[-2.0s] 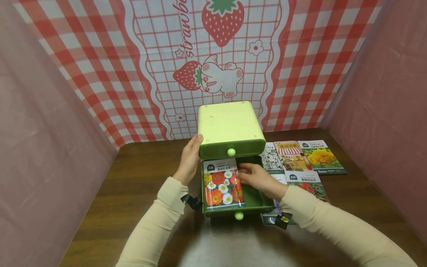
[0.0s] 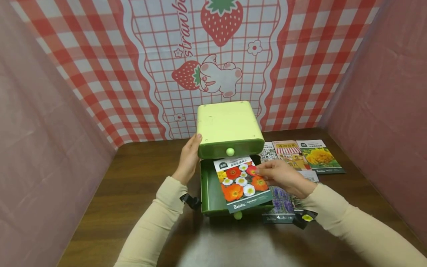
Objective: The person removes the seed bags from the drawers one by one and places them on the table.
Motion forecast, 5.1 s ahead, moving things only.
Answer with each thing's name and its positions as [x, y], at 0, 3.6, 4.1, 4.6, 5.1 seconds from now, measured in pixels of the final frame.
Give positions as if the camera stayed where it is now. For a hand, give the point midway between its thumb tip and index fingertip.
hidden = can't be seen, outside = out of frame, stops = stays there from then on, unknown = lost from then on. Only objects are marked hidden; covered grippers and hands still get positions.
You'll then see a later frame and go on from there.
seed packet with red and white poppies: [243, 183] [340, 194] stops
right hand: [257, 170] [351, 177] [313, 158] [272, 172] [246, 200]

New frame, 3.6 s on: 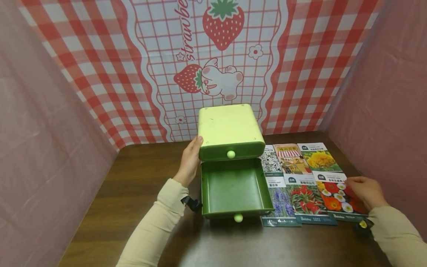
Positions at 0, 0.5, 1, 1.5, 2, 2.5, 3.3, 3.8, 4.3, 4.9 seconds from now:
green drawer with round knob: [236, 191] [236, 191] [236, 191] [236, 191] [236, 191] [236, 191] [234, 190] [233, 187] [232, 179] [231, 171]
right hand: [352, 180] [314, 161] [272, 174] [246, 202] [239, 223] [239, 230] [239, 217] [238, 212] [237, 197] [233, 180]

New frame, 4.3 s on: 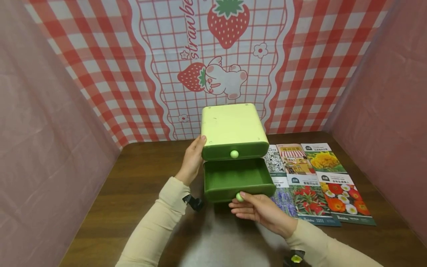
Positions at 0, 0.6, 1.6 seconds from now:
green drawer with round knob: [238, 180] [236, 172] [235, 164]
right hand: [240, 196] [236, 180] [234, 167]

